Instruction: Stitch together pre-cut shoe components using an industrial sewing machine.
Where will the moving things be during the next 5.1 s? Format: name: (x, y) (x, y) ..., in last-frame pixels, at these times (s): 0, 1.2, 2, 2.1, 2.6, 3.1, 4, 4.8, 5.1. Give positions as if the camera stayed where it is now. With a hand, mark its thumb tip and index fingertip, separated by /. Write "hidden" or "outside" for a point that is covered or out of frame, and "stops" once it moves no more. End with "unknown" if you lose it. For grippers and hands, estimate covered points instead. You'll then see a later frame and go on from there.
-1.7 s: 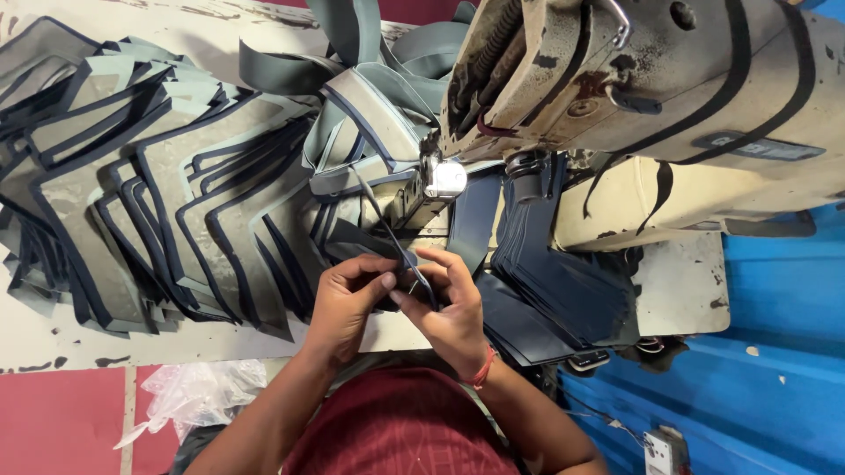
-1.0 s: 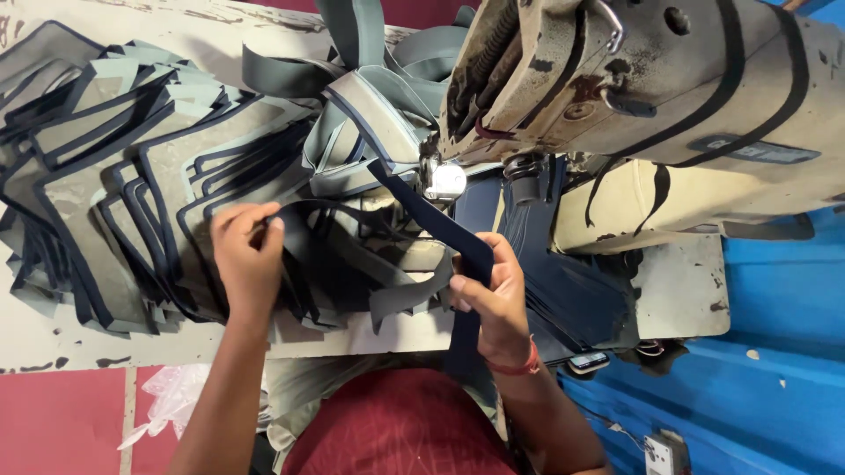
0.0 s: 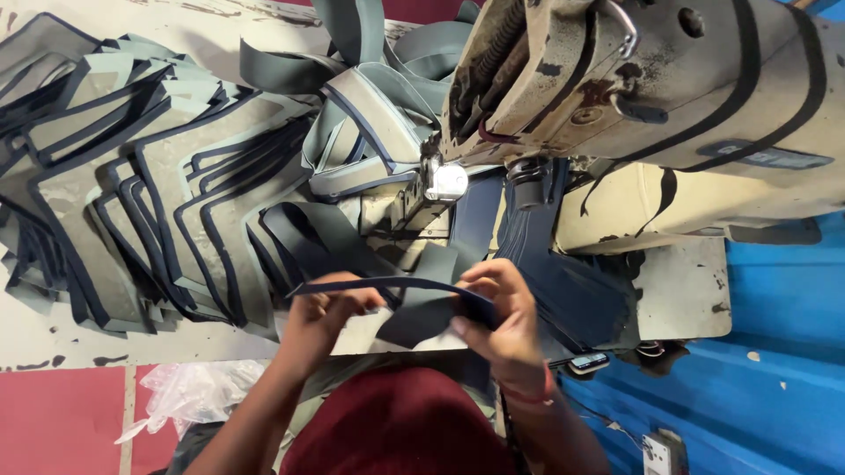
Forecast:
grey L-shaped shoe panel with navy edge: (429, 286) (421, 263) (376, 280) (371, 283) (364, 291) (354, 331) (398, 338) (400, 289) (407, 260)
navy lining piece: (416, 314) (359, 305) (352, 276) (344, 279) (367, 335) (335, 340) (382, 346) (455, 358) (468, 322)
left hand: (363, 291)/(371, 294) (352, 297)/(356, 288) (361, 295)/(383, 280) (355, 297)/(377, 282) (351, 313)/(375, 303) (324, 283)/(342, 272) (416, 224)/(413, 208) (410, 248)/(419, 248) (412, 235)/(421, 223)
right hand: (455, 321)/(474, 279) (442, 311)/(437, 269) (394, 338)/(401, 298) (405, 329)/(410, 298) (410, 329)/(409, 313) (390, 348)/(398, 341) (425, 362)/(418, 369) (432, 313)/(430, 327) (448, 274)/(444, 288)

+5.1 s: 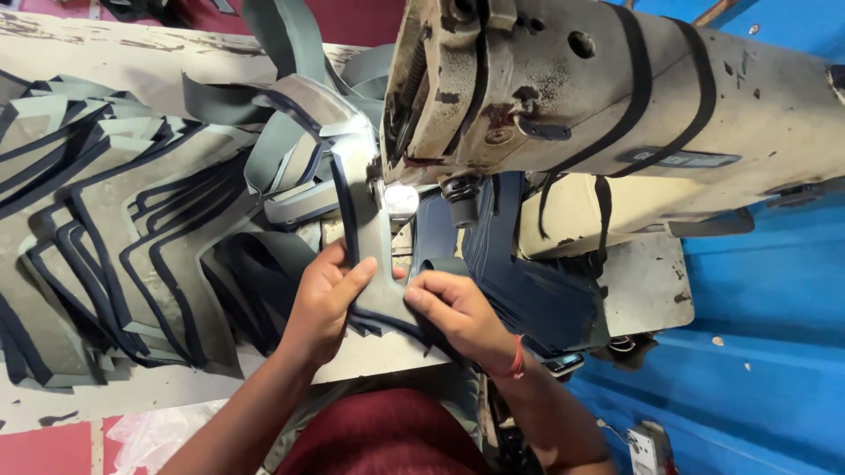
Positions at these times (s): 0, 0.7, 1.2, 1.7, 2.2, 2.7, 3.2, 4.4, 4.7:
grey L-shaped shoe panel with navy edge: (376, 284) (380, 222) (368, 203) (356, 162) (342, 152) stops
grey L-shaped shoe panel with navy edge: hidden hidden hidden hidden hidden (302, 254) (307, 282) (377, 280) (315, 318)
navy lining piece: (436, 340) (429, 313) hidden hidden hidden hidden hidden hidden hidden
navy lining piece: (261, 268) (261, 268) (261, 268) (261, 268) (261, 268) (231, 271) (372, 397) (311, 306) (285, 317)
left hand: (372, 261)/(382, 247) (357, 199)/(350, 187) (352, 271)/(351, 265) (343, 215)/(347, 217) (238, 261)/(236, 221) (186, 250)/(183, 260) (351, 462)/(336, 441) (296, 297)/(315, 288) (288, 305)/(328, 294)
right hand: (412, 294)/(411, 309) (398, 239)/(402, 245) (390, 246)/(381, 251) (387, 239)/(371, 251) (376, 377)/(366, 367) (355, 330)/(353, 313) (358, 331)/(345, 302) (458, 342)/(440, 331) (373, 364)/(357, 339)

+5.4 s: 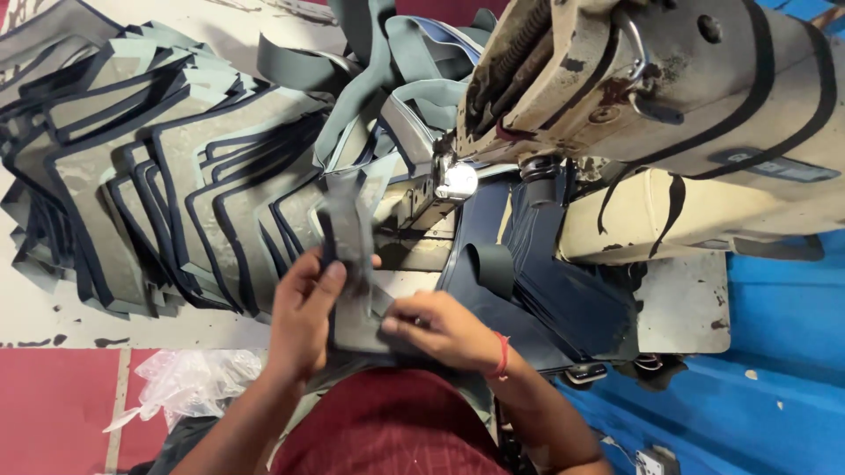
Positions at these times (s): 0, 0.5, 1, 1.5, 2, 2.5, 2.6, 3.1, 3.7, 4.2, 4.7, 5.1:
grey L-shaped shoe panel with navy edge: (354, 310) (402, 335) (413, 326) (416, 291) (431, 229) (438, 193) (435, 182) (429, 167) (431, 147) (421, 114) stops
grey L-shaped shoe panel with navy edge: (405, 304) (405, 304) (405, 304) (405, 304) (405, 304) (405, 304) (405, 304) (405, 304) (405, 304) (405, 304) (405, 304) (347, 261)
navy lining piece: (333, 310) (420, 323) (436, 310) (505, 337) (541, 298) (524, 287) hidden hidden hidden hidden hidden hidden
navy lining piece: (490, 267) (490, 267) (490, 267) (490, 267) (490, 267) (490, 267) (490, 267) (490, 267) (490, 267) (490, 267) (436, 336) (431, 394)
left hand: (339, 265)/(357, 252) (404, 240)/(412, 214) (426, 223)/(427, 198) (415, 244)/(431, 243) (420, 245)/(421, 234) (418, 173)/(409, 160) (423, 152)/(422, 137) (399, 238)/(398, 232) (405, 178)/(406, 180) (407, 264)/(407, 253) (426, 349)/(432, 316) (419, 419)/(425, 402)
right hand: (389, 319)/(392, 315) (422, 365)/(418, 372) (427, 357)/(421, 364) (439, 322)/(433, 334) (470, 250)/(464, 265) (456, 212)/(449, 220) (445, 213)/(440, 221) (445, 216)/(438, 223) (449, 216)/(430, 228) (413, 345)/(411, 337) (440, 330)/(434, 316) (361, 333)/(359, 282)

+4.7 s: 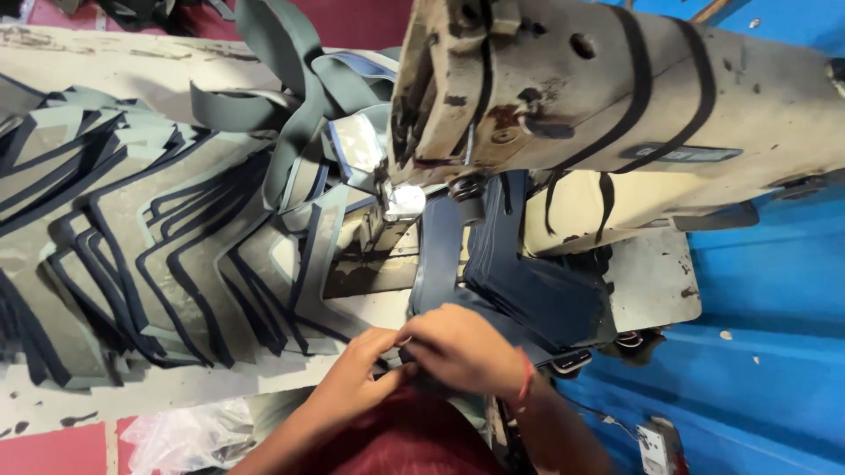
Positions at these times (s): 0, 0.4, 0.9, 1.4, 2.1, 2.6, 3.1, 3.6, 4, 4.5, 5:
grey L-shaped shoe panel with navy edge: (314, 290) (310, 301) (335, 329) (315, 312) (341, 352) (393, 357) (383, 352) (387, 307) (386, 250) (391, 216) (376, 197)
navy lining piece: (412, 359) (410, 420) (371, 318) (298, 303) (318, 352) (375, 371) (363, 366) (442, 366) (461, 330) (443, 311) hidden
left hand: (406, 372)/(408, 339) (404, 446)/(409, 428) (317, 302)/(339, 295) (318, 313)/(339, 303) (311, 268)/(319, 253) (388, 270)/(394, 237) (380, 252)/(380, 223) (381, 279)/(389, 255) (378, 272)/(381, 260) (371, 196)/(366, 191) (362, 277)/(361, 268)
right hand: (412, 353)/(404, 340) (342, 367)/(333, 317) (396, 360)/(364, 344) (374, 361)/(361, 332) (383, 369)/(384, 371) (413, 390)/(415, 405) (405, 376)/(404, 389) (420, 321)/(422, 337) (425, 270)/(429, 284) (408, 232)/(410, 243) (400, 240)/(391, 245)

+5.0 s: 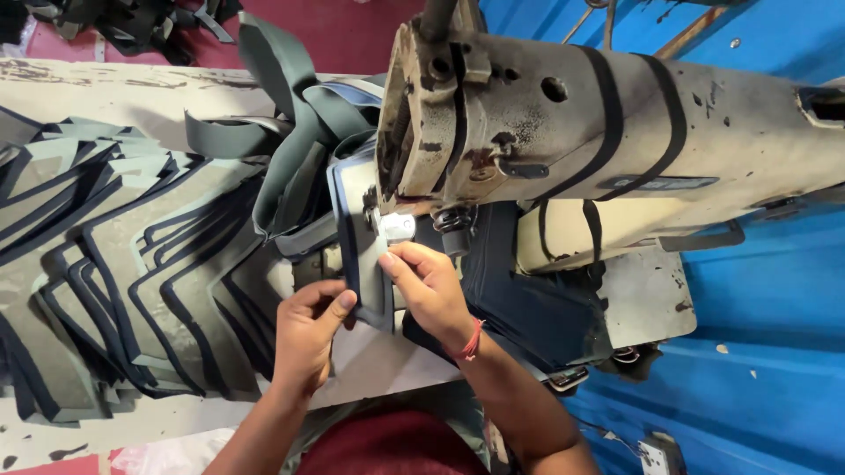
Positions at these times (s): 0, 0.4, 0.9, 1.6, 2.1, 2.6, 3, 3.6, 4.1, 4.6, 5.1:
grey L-shaped shoe panel with navy edge: (360, 218) (356, 184) (336, 172) (313, 182) stops
grey L-shaped shoe panel with navy edge: (257, 281) (257, 281) (257, 281) (257, 281) (257, 281) (245, 298) (363, 301) (290, 327) (311, 381) (369, 386) (363, 376)
navy lining piece: (430, 320) (430, 320) (430, 320) (421, 319) (431, 314) (383, 450) (321, 361) (260, 329) (280, 395) (348, 399) (341, 388)
left hand: (350, 297)/(349, 287) (344, 234)/(351, 233) (330, 202)/(333, 204) (391, 337)/(396, 324) (376, 344)/(388, 329) outside (314, 338)/(333, 328) (297, 328)/(308, 316) (273, 302)/(287, 290) (361, 288)/(366, 262) (360, 267)/(359, 247)
right hand: (386, 260)/(377, 265) (384, 257)/(372, 263) (343, 389)/(345, 380) (433, 330)/(434, 333) (398, 352)/(393, 349) (286, 352)/(258, 306) (420, 345)/(409, 332) (368, 375)/(350, 347) (352, 395)/(356, 399) (401, 404)/(404, 416) (396, 393)/(396, 405)

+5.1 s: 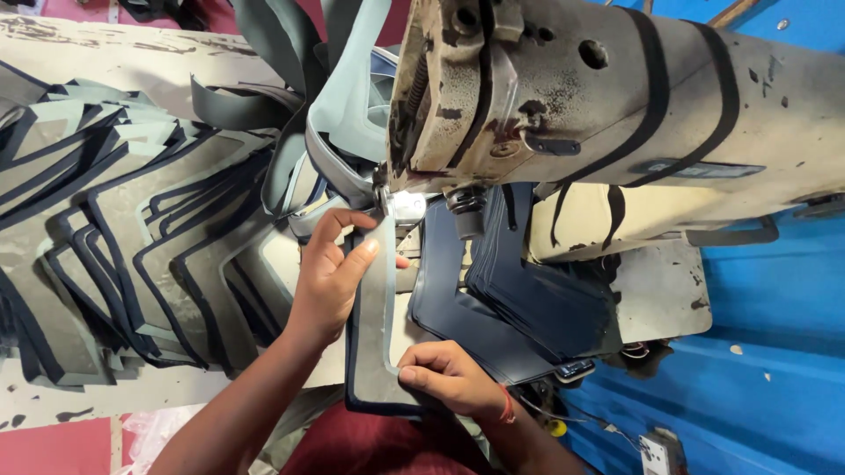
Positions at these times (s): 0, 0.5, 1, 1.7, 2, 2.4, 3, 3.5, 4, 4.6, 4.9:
grey L-shaped shoe panel with navy edge: (374, 356) (375, 305) (378, 245) (376, 211) (368, 207) (367, 204) (357, 209) (384, 240) (382, 229) (371, 227) (377, 223)
navy lining piece: (351, 369) (434, 372) (452, 327) (359, 267) (350, 279) (346, 276) (344, 286) (407, 308) (426, 306) (434, 307) (441, 309)
left hand: (373, 244)/(373, 223) (366, 262)/(384, 250) (375, 273)/(370, 260) (360, 189)/(350, 172) (359, 235)/(356, 229) (359, 227)/(358, 218) (359, 228)/(357, 201) (404, 291)/(398, 263) (369, 214)/(367, 221) (355, 228)/(349, 227) (364, 245)/(353, 234)
right hand: (406, 374)/(405, 385) (412, 325)/(413, 339) (419, 259)/(423, 271) (392, 242)/(388, 234) (389, 247)/(382, 245) (623, 263)/(644, 251) outside outside (405, 251)/(401, 246) (407, 232)/(408, 235) (420, 232)/(417, 235)

